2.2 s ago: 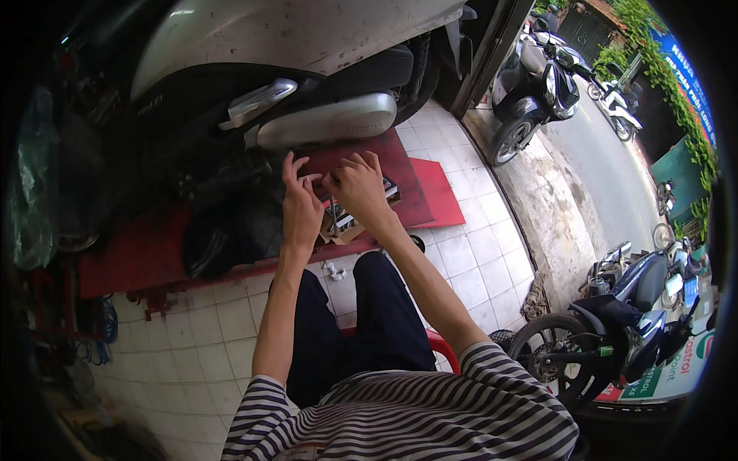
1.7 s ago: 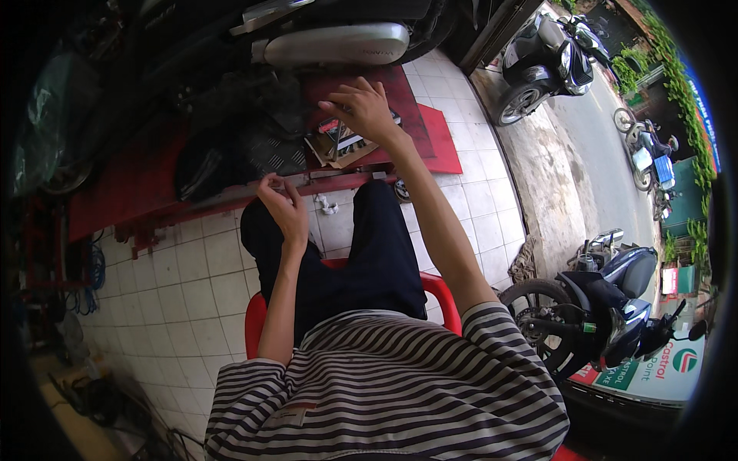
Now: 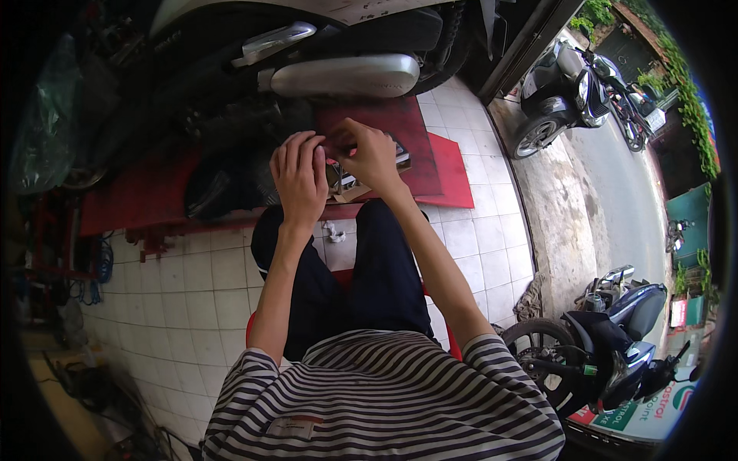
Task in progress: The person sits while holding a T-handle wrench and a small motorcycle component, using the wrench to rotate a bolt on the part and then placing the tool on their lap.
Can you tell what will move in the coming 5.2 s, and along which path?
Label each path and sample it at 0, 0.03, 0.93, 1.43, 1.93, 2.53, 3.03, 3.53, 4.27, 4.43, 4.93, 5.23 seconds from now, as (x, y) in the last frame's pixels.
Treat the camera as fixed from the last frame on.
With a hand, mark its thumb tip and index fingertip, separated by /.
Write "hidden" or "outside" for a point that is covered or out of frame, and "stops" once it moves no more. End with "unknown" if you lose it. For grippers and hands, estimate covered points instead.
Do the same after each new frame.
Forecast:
metal T-handle socket wrench: (339, 173) (337, 174) (342, 146) (338, 157) (340, 161) (343, 167) (352, 156) (340, 161) (351, 168) (360, 178) (374, 204) (378, 204)
small metal bolt: hidden hidden hidden hidden hidden hidden hidden hidden hidden hidden (319, 176) (309, 161)
left hand: (319, 150)/(315, 143) (321, 145)/(318, 143) (324, 112)/(320, 126) (320, 118)/(317, 130) (322, 124)/(320, 136) (331, 129)/(330, 138) (343, 126)/(341, 133) (327, 131)/(323, 128) (337, 187)/(326, 182) (336, 186)/(324, 182) (316, 183)/(321, 187) (313, 168)/(318, 169)
right hand: (330, 145)/(334, 134) (331, 142)/(334, 132) (338, 102)/(344, 107) (330, 115)/(342, 127) (337, 120)/(346, 135) (347, 123)/(354, 137) (357, 121)/(363, 132) (340, 139)/(347, 134) (360, 165)/(365, 159) (372, 182)/(375, 175) (400, 216)/(396, 206) (418, 233)/(411, 224)

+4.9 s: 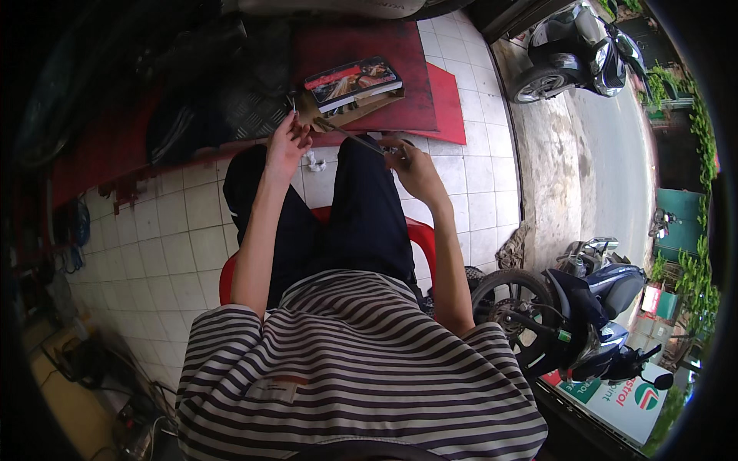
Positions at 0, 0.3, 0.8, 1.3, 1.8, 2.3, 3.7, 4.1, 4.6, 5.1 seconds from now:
metal T-handle socket wrench: (357, 139) (362, 141) (367, 141) (366, 140) (334, 94) (310, 31) (289, 27) (292, 29) (302, 32) (293, 32)
small metal bolt: (294, 105) (281, 90) (277, 71) (284, 65) outside outside hidden hidden hidden hidden
left hand: (290, 113)/(296, 118) (286, 98)/(291, 98) (287, 83)/(295, 78) (293, 79)/(298, 84) (303, 11)/(308, 17) outside (286, 33)/(302, 44) (292, 42)/(309, 46) (302, 48)/(315, 51) (291, 46)/(306, 47)
right hand: (388, 155)/(384, 143) (409, 178)/(400, 166) (421, 192)/(410, 182) (424, 195)/(412, 184) (351, 177)/(349, 175) (323, 76)/(318, 87) (285, 108)/(321, 48) (334, 92)/(356, 73) (313, 123)/(319, 111) (326, 126)/(358, 63)

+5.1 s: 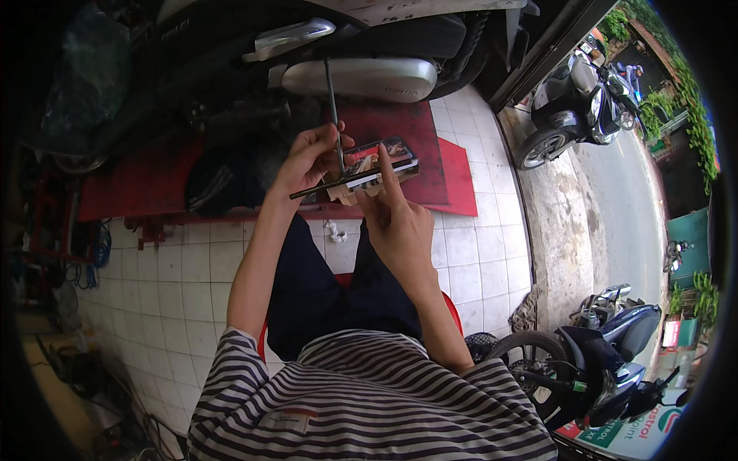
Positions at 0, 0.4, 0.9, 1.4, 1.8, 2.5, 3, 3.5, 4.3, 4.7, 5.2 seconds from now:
left hand: (331, 128)/(342, 129) (335, 122)/(344, 122) (324, 116)/(337, 119) (317, 109)/(332, 112) (327, 109)/(341, 111) (316, 110)/(335, 113) (328, 124)/(344, 124) (329, 120)/(342, 123) (329, 118)/(344, 115) (323, 114)/(338, 112) (322, 107)/(338, 108)
right hand: (359, 199)/(385, 149) (321, 219)/(331, 190) (313, 211)/(310, 159) (322, 214)/(326, 186) (324, 209)/(338, 155) (367, 182)/(367, 169) (351, 202)/(356, 183) (321, 215)/(321, 195) (322, 222)/(325, 188) (351, 207)/(369, 165) (328, 209)/(325, 180)

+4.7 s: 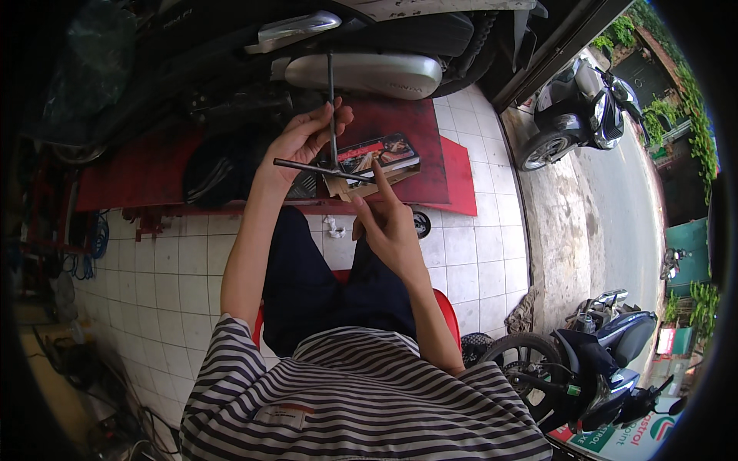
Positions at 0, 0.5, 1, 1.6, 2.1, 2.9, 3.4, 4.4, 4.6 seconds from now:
right hand: (351, 204)/(370, 161) (327, 205)/(326, 175) (342, 168)/(329, 200) (335, 193)/(364, 138) (319, 212)/(319, 176) (329, 211)/(335, 157) (324, 218)/(331, 169) (349, 193)/(364, 145) (339, 213)/(342, 177)

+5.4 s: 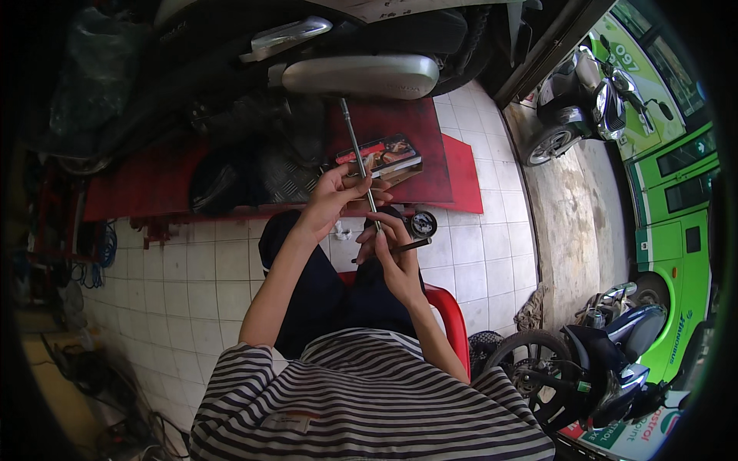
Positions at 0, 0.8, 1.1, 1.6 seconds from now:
metal T-handle socket wrench: (362, 171) (375, 193) (355, 165) (346, 162)
left hand: (371, 175)/(374, 174) (334, 203)/(335, 205) (349, 132)/(347, 131) (340, 121)/(335, 139)
right hand: (377, 234)/(369, 218) (396, 197)/(400, 196) (362, 154)/(360, 144) (353, 141)/(355, 134)

